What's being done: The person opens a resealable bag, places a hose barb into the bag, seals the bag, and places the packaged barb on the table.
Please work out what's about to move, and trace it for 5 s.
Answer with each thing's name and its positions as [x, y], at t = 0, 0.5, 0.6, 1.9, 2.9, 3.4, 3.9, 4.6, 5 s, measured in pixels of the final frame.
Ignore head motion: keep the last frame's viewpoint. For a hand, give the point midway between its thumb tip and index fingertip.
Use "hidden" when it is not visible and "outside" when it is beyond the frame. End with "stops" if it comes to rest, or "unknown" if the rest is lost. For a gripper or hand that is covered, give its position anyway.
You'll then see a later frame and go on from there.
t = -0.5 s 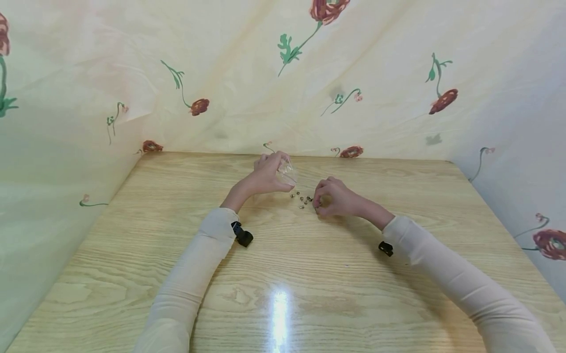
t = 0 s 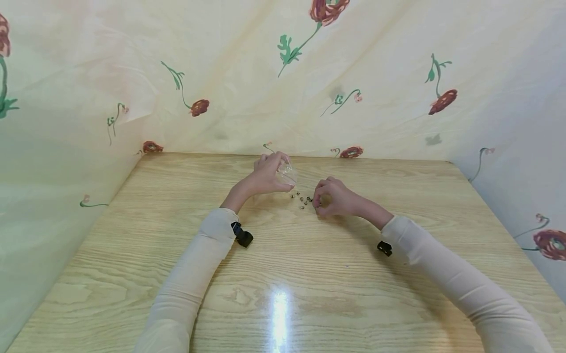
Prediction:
small metal hose barb: [315, 208] [315, 205] [314, 203] [312, 184] [304, 168] [297, 165] [292, 166] [290, 166] [285, 171]
right hand: [326, 209] [326, 206] [326, 205] [324, 184] [315, 169] [307, 166] [304, 168] stops

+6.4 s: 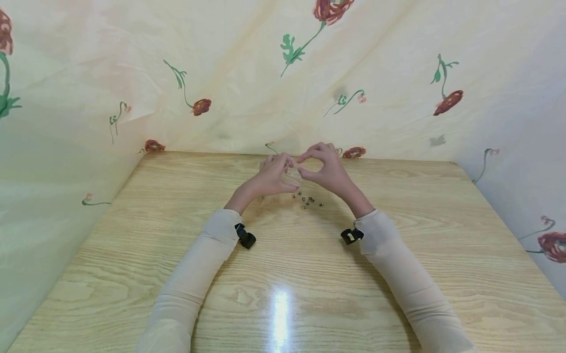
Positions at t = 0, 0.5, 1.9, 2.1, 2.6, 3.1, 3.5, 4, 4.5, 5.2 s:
right hand: [308, 166] [316, 172] [330, 196] [330, 197] [329, 202] [330, 205] stops

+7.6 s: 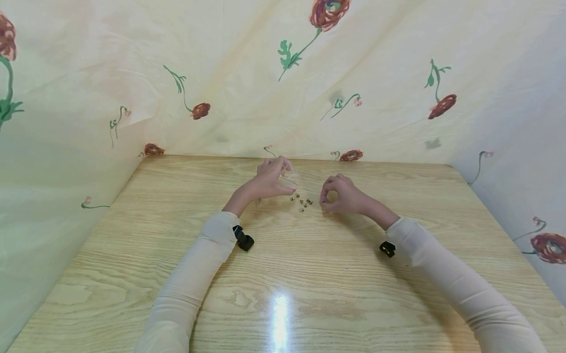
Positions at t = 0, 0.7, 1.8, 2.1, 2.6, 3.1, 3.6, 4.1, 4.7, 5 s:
small metal hose barb: [321, 204] [320, 200] [318, 190] [315, 186] [308, 177] [300, 173] [299, 170] [295, 173] stops
right hand: [333, 205] [332, 202] [329, 190] [325, 186] [319, 178] [311, 172] [309, 171] stops

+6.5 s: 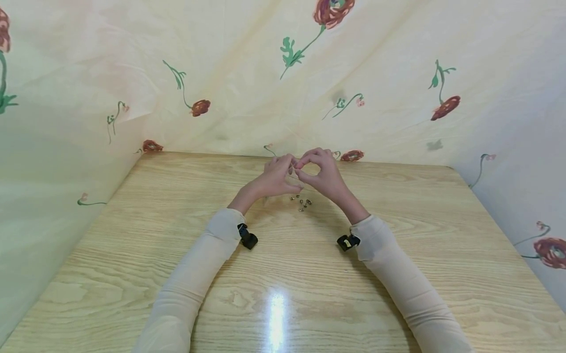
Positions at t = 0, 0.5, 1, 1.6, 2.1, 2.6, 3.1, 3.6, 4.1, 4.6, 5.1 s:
right hand: [307, 171] [307, 170] [310, 168] [315, 169] [320, 175] [320, 187] [318, 196] [317, 201] [316, 204] stops

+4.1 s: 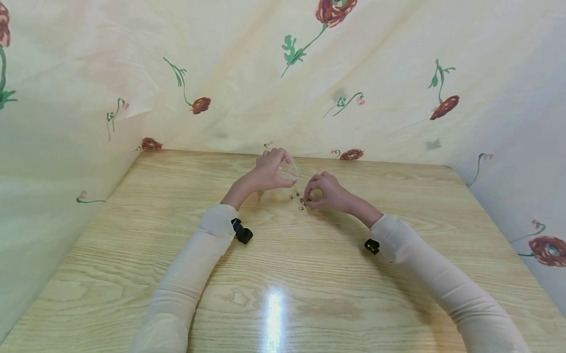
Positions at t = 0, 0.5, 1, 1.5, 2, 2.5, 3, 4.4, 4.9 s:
small metal hose barb: [305, 204] [304, 204] [305, 203] [305, 204] [305, 204] [306, 204] [305, 202] [312, 175] [310, 163]
right hand: [316, 203] [315, 205] [316, 206] [316, 206] [316, 206] [317, 206] [316, 204] [322, 175] [320, 165]

